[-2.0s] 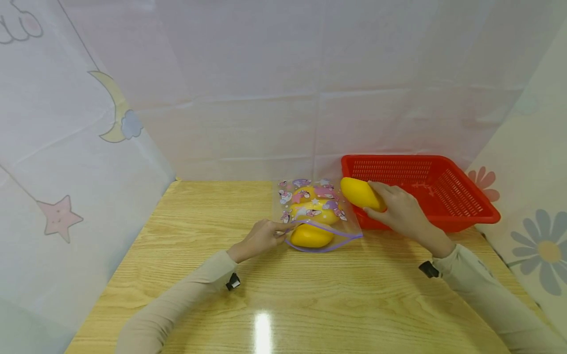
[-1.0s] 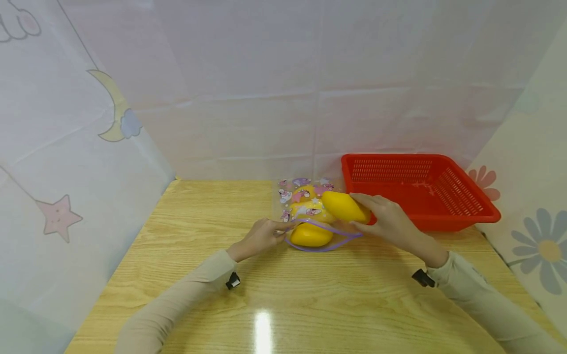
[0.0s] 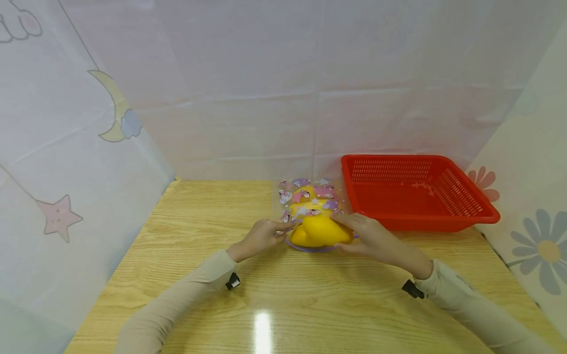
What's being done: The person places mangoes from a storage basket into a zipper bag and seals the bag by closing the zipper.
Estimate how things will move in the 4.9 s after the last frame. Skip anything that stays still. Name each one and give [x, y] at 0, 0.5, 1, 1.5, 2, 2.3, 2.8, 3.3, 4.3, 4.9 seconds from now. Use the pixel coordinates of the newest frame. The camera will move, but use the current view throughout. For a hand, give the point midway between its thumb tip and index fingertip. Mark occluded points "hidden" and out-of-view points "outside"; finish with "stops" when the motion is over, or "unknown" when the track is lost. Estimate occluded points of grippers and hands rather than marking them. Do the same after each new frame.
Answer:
yellow mango: [326, 231] [323, 240] [321, 245] [320, 247] [319, 247] [318, 246] [315, 247] [314, 245] [310, 242] [310, 240]
right hand: [341, 234] [336, 244] [334, 247] [332, 249] [331, 250] [330, 248] [328, 250] stops

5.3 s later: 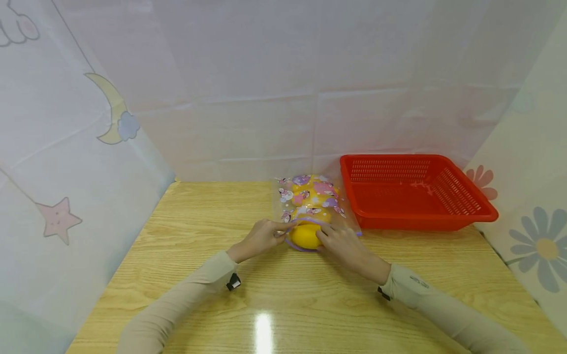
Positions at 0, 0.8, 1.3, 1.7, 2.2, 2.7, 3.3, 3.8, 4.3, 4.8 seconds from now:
yellow mango: [309, 237] [312, 236] [312, 236] [310, 229] [307, 219] [306, 214] [304, 207] [304, 205] [304, 199] [303, 197]
left hand: [297, 231] [296, 232] [294, 232] [288, 226] [282, 218] [278, 212] [275, 210] [275, 210] [273, 202] [271, 201]
right hand: [326, 246] [341, 240] [355, 237] [353, 231] [359, 221] [358, 218] [358, 213] [360, 208] [360, 200] [361, 196]

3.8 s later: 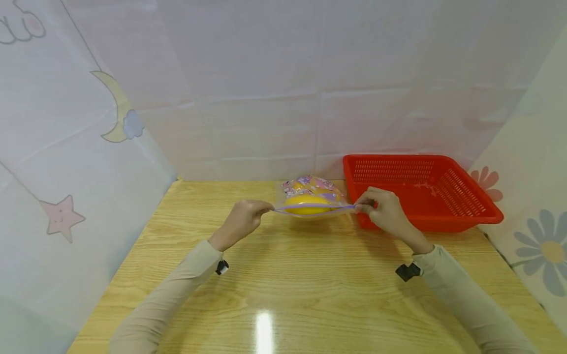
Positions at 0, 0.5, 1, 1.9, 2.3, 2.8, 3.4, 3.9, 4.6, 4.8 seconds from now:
yellow mango: [307, 205] [307, 199] [306, 197] [307, 197] [299, 190] [291, 206] stops
left hand: [277, 210] [276, 202] [274, 200] [273, 196] [271, 184] [272, 192] stops
right hand: [363, 209] [364, 200] [364, 197] [365, 198] [370, 184] [365, 192] [361, 194] [354, 194] [337, 193] [330, 192]

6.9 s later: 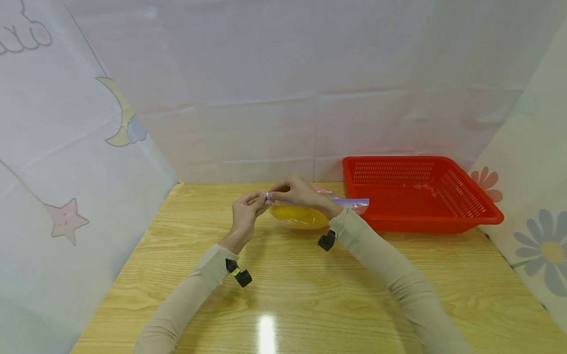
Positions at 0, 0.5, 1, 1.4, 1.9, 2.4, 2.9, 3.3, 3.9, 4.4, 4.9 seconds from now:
right hand: [273, 197] [275, 196] [277, 197] [276, 198] [278, 199] [280, 198] [283, 199] [284, 199] [288, 201] [291, 199] [292, 198]

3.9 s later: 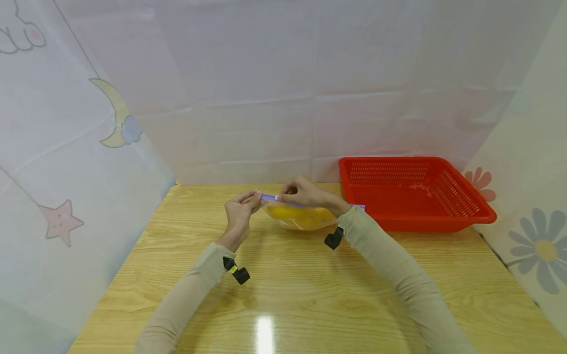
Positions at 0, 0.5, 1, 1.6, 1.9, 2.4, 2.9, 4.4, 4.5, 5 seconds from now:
right hand: [285, 202] [288, 200] [289, 199] [288, 199] [289, 201] [294, 199] [297, 200] [305, 201] [306, 201] [311, 201]

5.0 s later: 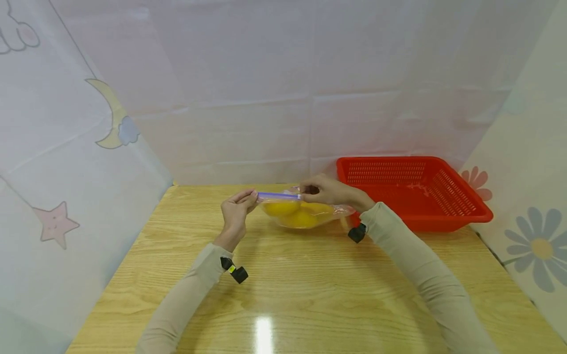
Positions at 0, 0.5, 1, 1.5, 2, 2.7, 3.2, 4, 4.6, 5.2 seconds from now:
left hand: [261, 191] [261, 192] [260, 192] [260, 192] [260, 193] [260, 193] [260, 192] [261, 193] [260, 194] [261, 204]
right hand: [309, 200] [313, 200] [320, 200] [327, 199] [332, 199] [339, 199] [347, 198] [358, 197] [362, 201] [364, 212]

